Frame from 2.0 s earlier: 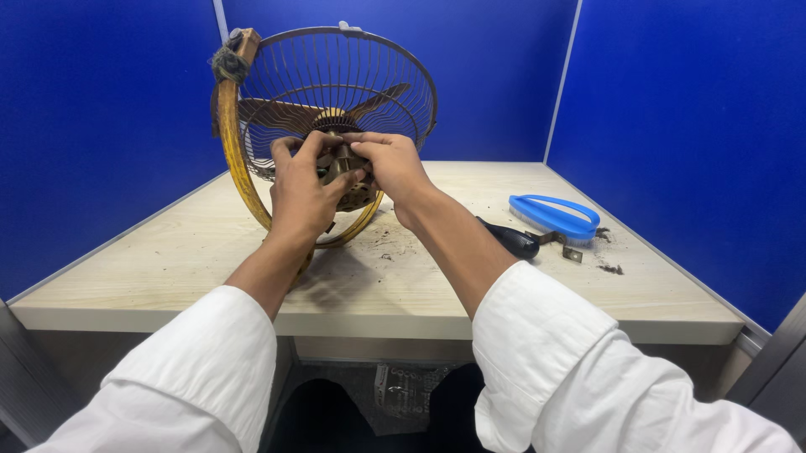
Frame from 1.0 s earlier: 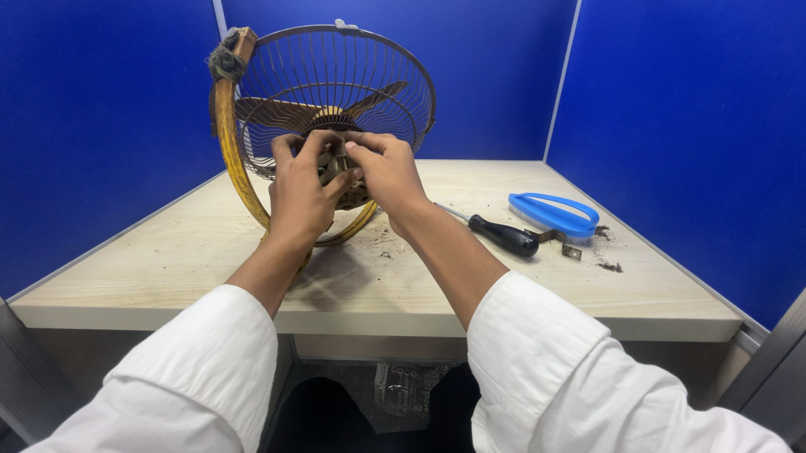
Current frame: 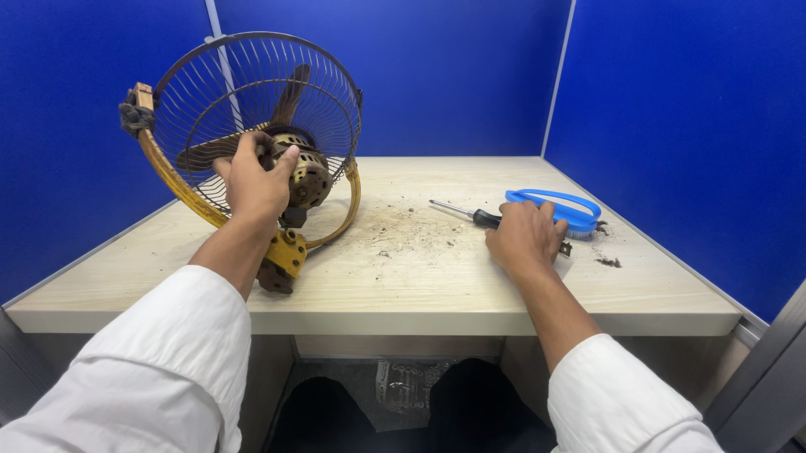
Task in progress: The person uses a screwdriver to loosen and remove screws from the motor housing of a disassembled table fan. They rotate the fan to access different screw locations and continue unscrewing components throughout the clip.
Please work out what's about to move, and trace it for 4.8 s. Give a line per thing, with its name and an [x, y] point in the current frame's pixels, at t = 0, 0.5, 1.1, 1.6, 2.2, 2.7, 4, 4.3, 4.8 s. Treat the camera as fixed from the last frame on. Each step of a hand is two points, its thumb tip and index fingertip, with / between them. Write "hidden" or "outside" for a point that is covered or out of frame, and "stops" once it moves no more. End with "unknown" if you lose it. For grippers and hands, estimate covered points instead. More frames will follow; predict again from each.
black-handled screwdriver: [484, 219] [479, 225] [360, 223] [344, 223] [338, 222] [343, 213] [344, 206] [348, 207] [347, 212]
left hand: [296, 149]/[269, 142] [316, 170]/[271, 138] [319, 180]/[279, 141] [322, 180]/[280, 140] [320, 180]/[279, 138] [324, 178]/[278, 135] stops
right hand: [491, 237]/[502, 225] [488, 239]/[500, 229] [370, 243]/[380, 237] [353, 241]/[363, 240] [347, 236]/[350, 242] [348, 230]/[358, 225] [352, 226]/[357, 210] [365, 218]/[374, 204] [356, 237]/[364, 221]

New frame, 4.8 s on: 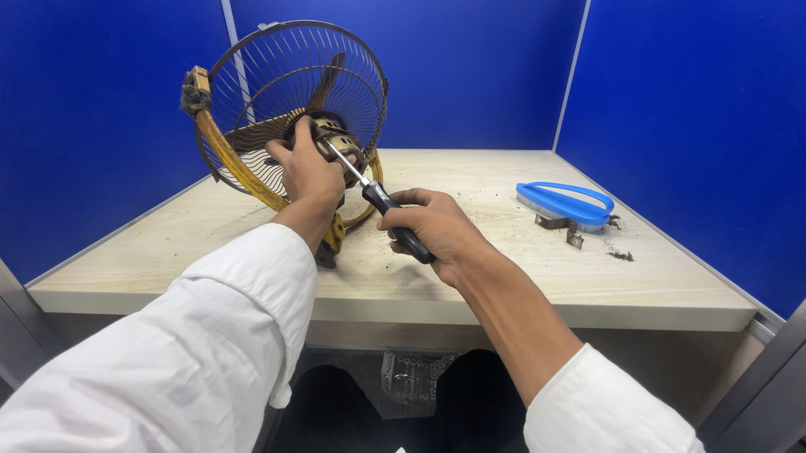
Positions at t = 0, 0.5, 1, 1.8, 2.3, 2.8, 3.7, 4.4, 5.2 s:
right hand: [378, 222]/[385, 207] [386, 213]/[395, 201] [381, 223]/[385, 208] [379, 223]/[383, 211] [378, 219]/[383, 210] [368, 221]/[388, 208] [390, 236]/[406, 209] [387, 230]/[409, 207] [378, 222]/[401, 222]

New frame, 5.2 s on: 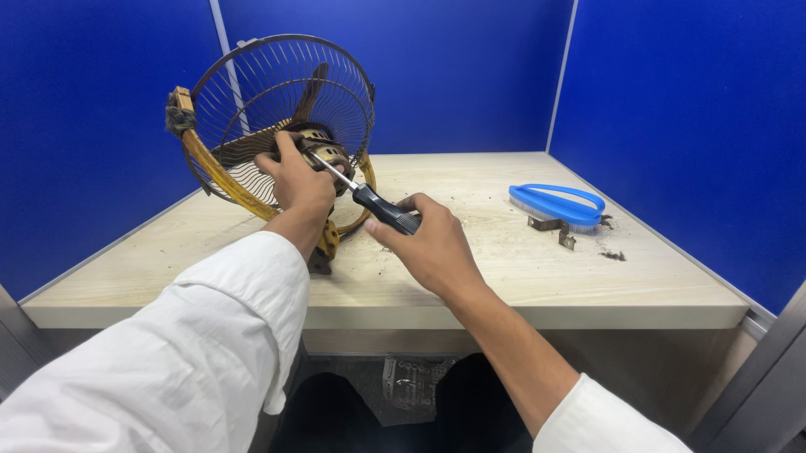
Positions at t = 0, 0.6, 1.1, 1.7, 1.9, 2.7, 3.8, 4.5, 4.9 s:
right hand: [370, 229]/[394, 228] [385, 191]/[396, 219] [385, 213]/[406, 217] [377, 226]/[399, 214] [384, 208]/[394, 234] [400, 197]/[398, 231] [378, 234]/[401, 216] [394, 234]/[415, 201] [404, 202]/[408, 238]

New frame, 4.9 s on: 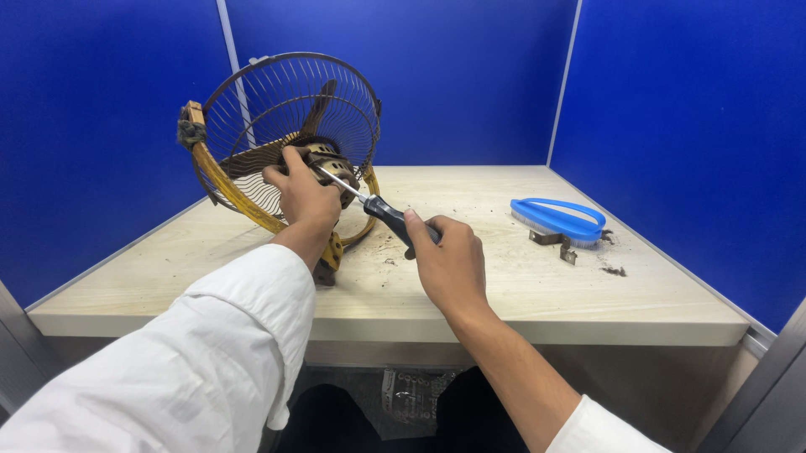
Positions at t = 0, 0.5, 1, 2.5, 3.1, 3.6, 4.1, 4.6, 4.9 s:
right hand: [406, 216]/[410, 251] [392, 235]/[415, 232] [369, 248]/[402, 247] [403, 230]/[409, 254] [401, 217]/[401, 256] [386, 237]/[407, 251] [385, 257]/[413, 236] [400, 226]/[400, 266] [381, 244]/[408, 244]

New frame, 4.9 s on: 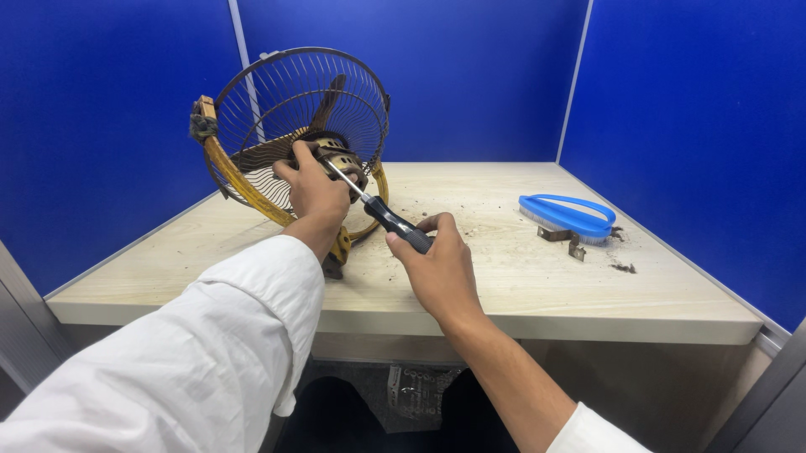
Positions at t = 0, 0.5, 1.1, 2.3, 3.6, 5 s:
right hand: [389, 235]/[416, 235] [384, 246]/[412, 239] [406, 219]/[404, 237] [401, 225]/[406, 255] [385, 252]/[410, 233] [405, 217]/[405, 261]

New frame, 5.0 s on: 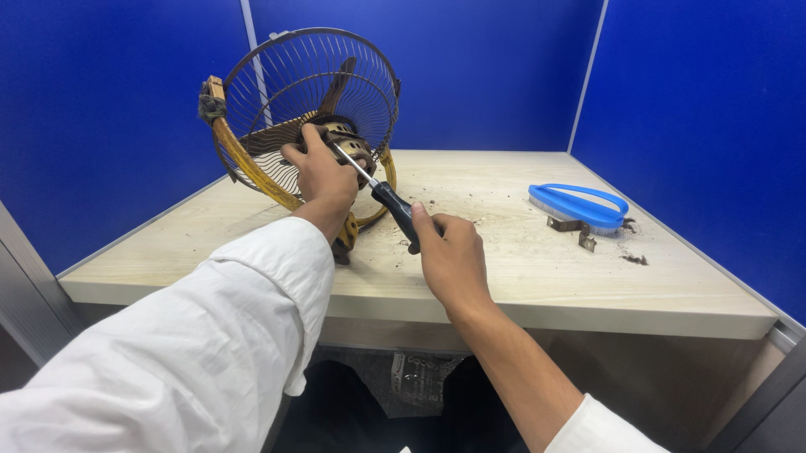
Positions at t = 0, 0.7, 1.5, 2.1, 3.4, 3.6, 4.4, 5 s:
right hand: [414, 204]/[412, 248] [413, 203]/[411, 244] [405, 209]/[414, 230] [393, 214]/[423, 220] [407, 195]/[412, 234] [406, 185]/[401, 229] [385, 216]/[406, 214] [394, 204]/[401, 226]

